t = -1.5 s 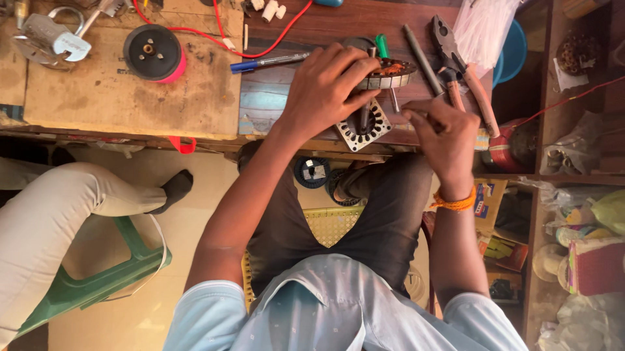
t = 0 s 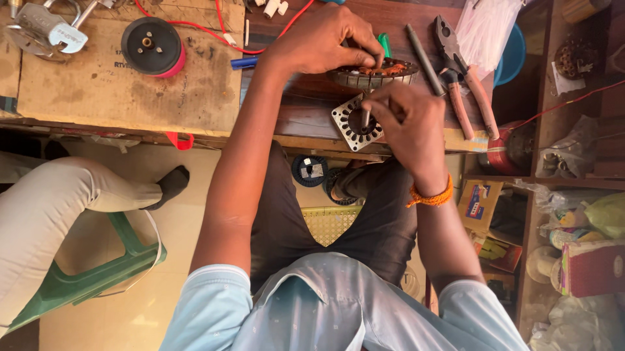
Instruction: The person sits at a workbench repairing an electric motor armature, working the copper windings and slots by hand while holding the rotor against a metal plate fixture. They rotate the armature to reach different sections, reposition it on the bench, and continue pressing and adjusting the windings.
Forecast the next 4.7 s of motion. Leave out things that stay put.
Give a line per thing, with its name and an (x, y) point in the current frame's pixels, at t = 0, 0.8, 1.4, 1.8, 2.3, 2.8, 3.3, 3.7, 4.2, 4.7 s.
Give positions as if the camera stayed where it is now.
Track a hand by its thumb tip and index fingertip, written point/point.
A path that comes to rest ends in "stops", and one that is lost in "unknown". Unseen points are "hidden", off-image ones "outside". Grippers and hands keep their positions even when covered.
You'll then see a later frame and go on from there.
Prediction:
left hand: (367, 65)/(376, 57) (371, 93)/(374, 61) (390, 70)/(378, 43) (368, 64)/(376, 57) (374, 98)/(371, 62) (366, 93)/(374, 62) (372, 95)/(377, 62) (373, 96)/(375, 59) (385, 62)/(390, 51) (376, 67)/(380, 51)
right hand: (367, 105)/(373, 102) (407, 81)/(409, 81) (401, 32)/(403, 27) (382, 79)/(388, 72) (379, 117)/(380, 113) (411, 82)/(412, 81) (402, 79)/(407, 79) (402, 49)/(402, 45) (394, 53)/(403, 49) (367, 113)/(369, 110)

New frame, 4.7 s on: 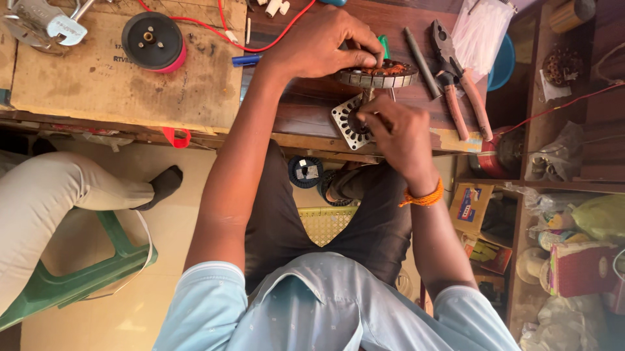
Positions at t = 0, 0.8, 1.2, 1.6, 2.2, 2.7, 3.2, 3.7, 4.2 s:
left hand: (376, 67)/(380, 52) (373, 91)/(374, 60) (395, 60)/(383, 42) (364, 65)/(372, 56) (368, 68)/(376, 60) (378, 96)/(373, 62) (370, 93)/(372, 62) (373, 93)/(375, 61) (390, 57)/(390, 48)
right hand: (365, 113)/(368, 110) (407, 71)/(409, 68) (399, 42)/(404, 39) (375, 90)/(383, 83) (369, 101)/(370, 94) (389, 126)/(387, 120) (402, 74)/(402, 72) (415, 61)/(409, 59) (402, 37)/(407, 34)

